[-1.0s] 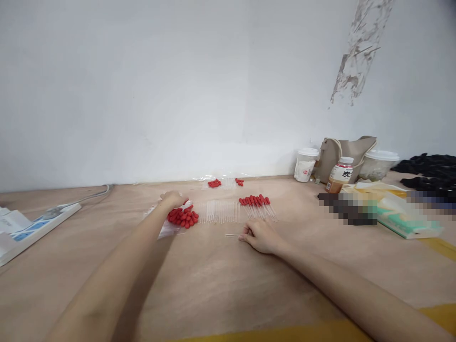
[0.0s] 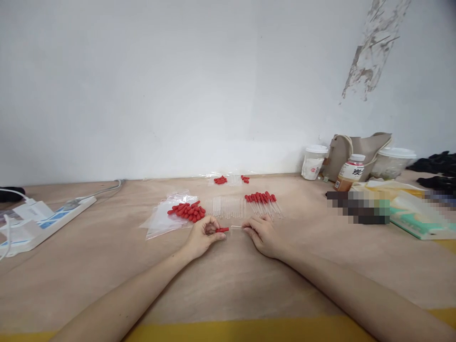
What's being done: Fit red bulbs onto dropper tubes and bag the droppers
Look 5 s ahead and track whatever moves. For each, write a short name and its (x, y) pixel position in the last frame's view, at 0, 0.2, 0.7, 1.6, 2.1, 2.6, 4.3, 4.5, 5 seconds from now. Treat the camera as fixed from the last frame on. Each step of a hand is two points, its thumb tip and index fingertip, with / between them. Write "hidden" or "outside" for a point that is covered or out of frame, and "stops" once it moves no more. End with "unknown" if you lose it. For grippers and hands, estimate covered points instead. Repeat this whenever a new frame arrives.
red rubber bulb: (222, 230) (223, 230) (224, 234) (224, 241) (249, 193) (252, 196) hidden hidden hidden
clear glass dropper tube: (240, 227) (239, 228) (238, 233) (238, 239) (256, 203) (256, 206) hidden hidden hidden
red rubber bulb: hidden hidden hidden hidden hidden hidden hidden (205, 195) (221, 228)
left hand: (227, 236)/(218, 230) (228, 235)/(223, 227) (229, 236)/(233, 237) (234, 244)/(233, 245) (227, 241)/(229, 232) (226, 241)/(228, 237) (201, 184)/(199, 185) (206, 198)/(207, 196) (226, 231)/(228, 230)
right hand: (247, 228)/(244, 231) (247, 229)/(242, 232) (245, 232)/(239, 235) (243, 236)/(241, 241) (256, 201)/(260, 211) (254, 202)/(258, 208) (252, 224)/(249, 225) (252, 223)/(248, 225) (248, 229)/(245, 231)

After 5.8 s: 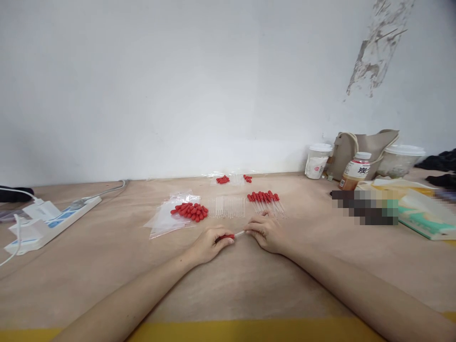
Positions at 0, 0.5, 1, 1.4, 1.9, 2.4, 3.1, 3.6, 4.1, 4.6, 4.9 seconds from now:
red rubber bulb: (227, 237) (226, 235) (225, 239) (225, 234) (253, 195) (254, 197) hidden hidden hidden hidden hidden
clear glass dropper tube: (242, 233) (241, 232) (239, 236) (239, 234) (258, 204) hidden hidden hidden hidden hidden hidden
left hand: (233, 239)/(237, 241) (234, 238)/(234, 241) (235, 241)/(233, 243) (232, 237)/(235, 232) (227, 239)/(232, 234) (227, 238)/(231, 238) (227, 239)/(231, 238) (206, 211)/(206, 216) (210, 208)/(205, 207) (208, 203)/(206, 206) (215, 223)/(217, 223)
right hand: (250, 230)/(243, 232) (249, 231)/(245, 235) (245, 234)/(243, 240) (247, 234)/(246, 238) (257, 202)/(259, 211) (254, 203)/(259, 208) (247, 205)/(247, 206) (255, 221)/(252, 220) (255, 224)/(250, 224) stops

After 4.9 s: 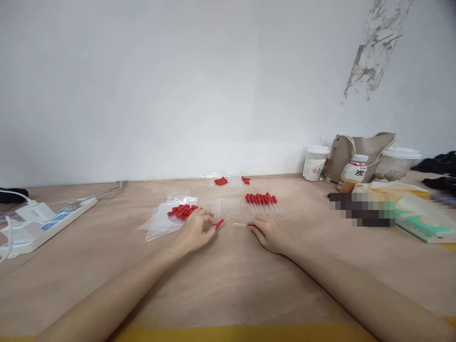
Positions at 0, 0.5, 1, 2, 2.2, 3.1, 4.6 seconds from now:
red rubber bulb: (219, 223) (219, 235) (222, 232) (224, 243) (224, 244) hidden hidden
clear glass dropper tube: (243, 225) (243, 227) (239, 231) (239, 240) (238, 242) hidden hidden
left hand: (212, 225)/(214, 226) (225, 236)/(226, 234) (225, 233)/(228, 234) (230, 245)/(231, 247) (230, 245)/(232, 247) (220, 238)/(225, 235) (219, 236)/(224, 233)
right hand: (252, 227)/(248, 228) (252, 226)/(248, 228) (249, 230)/(244, 232) (246, 238)/(244, 243) (243, 239)/(244, 245) unknown

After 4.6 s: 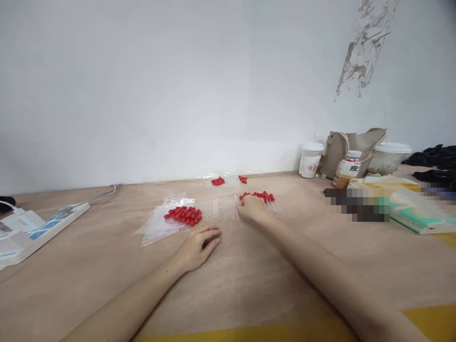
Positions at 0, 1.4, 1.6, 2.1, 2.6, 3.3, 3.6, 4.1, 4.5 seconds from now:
red rubber bulb: hidden (220, 237) (219, 229) (224, 231) (228, 244) (225, 245) (224, 241) (246, 198) (246, 198)
clear glass dropper tube: hidden (244, 227) (239, 224) (236, 231) (237, 239) (237, 242) (235, 240) (251, 205) hidden
left hand: (217, 237)/(222, 234) (224, 237)/(227, 239) (222, 232)/(225, 233) (227, 235)/(230, 238) (230, 245)/(234, 249) (231, 247)/(232, 251) (226, 242)/(231, 237) (221, 241)/(227, 231) (220, 242)/(226, 232)
right hand: (241, 206)/(243, 209) (255, 228)/(249, 230) (248, 226)/(244, 229) (246, 233)/(243, 236) (246, 234)/(239, 237) (246, 241)/(245, 247) (242, 241)/(244, 246) (249, 203)/(253, 212) (244, 203)/(251, 209)

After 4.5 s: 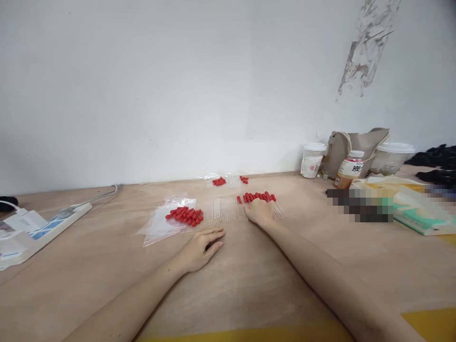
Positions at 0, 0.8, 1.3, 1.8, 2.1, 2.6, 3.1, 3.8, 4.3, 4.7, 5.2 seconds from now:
red rubber bulb: hidden hidden hidden hidden (201, 205) (215, 245) (216, 237) (222, 243) (224, 247) (221, 250) (237, 213)
clear glass dropper tube: hidden hidden (248, 236) (245, 235) (246, 234) (247, 234) (243, 226) (235, 240) (235, 244) (234, 247) (249, 220)
left hand: (222, 242)/(228, 232) (222, 243)/(228, 233) (222, 241)/(227, 234) (199, 209)/(195, 211) (201, 207)/(198, 210) (221, 245)/(220, 239) (220, 239)/(221, 233) (227, 244)/(229, 248) (228, 249)/(229, 253) (229, 250)/(229, 254) (218, 244)/(222, 227)
right hand: (246, 204)/(253, 209) (242, 208)/(244, 211) (257, 237)/(261, 236) (252, 235)/(256, 235) (253, 233)/(256, 235) (252, 237)/(253, 229) (249, 228)/(248, 230) (243, 239)/(237, 242) (244, 241)/(239, 244) (240, 245)/(240, 252) (255, 224)/(254, 229)

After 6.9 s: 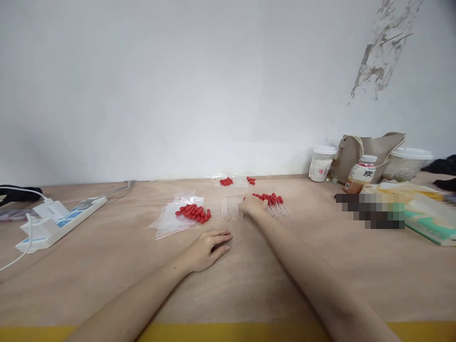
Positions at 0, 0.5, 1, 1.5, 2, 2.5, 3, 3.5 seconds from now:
red rubber bulb: hidden hidden hidden (232, 238) (233, 234) (234, 238) (238, 245) (236, 246)
clear glass dropper tube: hidden (258, 224) (257, 223) (258, 223) (252, 234) (248, 237) (247, 243) (246, 246)
left hand: (228, 248)/(236, 238) (213, 218)/(211, 218) (210, 211)/(208, 212) (228, 240)/(228, 238) (236, 236)/(239, 237) (239, 239)/(241, 243) (241, 246)/(242, 250) (240, 249)/(242, 251)
right hand: (243, 205)/(245, 206) (267, 227)/(261, 225) (267, 229)/(259, 227) (266, 228)/(260, 227) (260, 235)/(256, 236) (256, 238)/(252, 239) (256, 241)/(251, 244) (250, 245)/(254, 254)

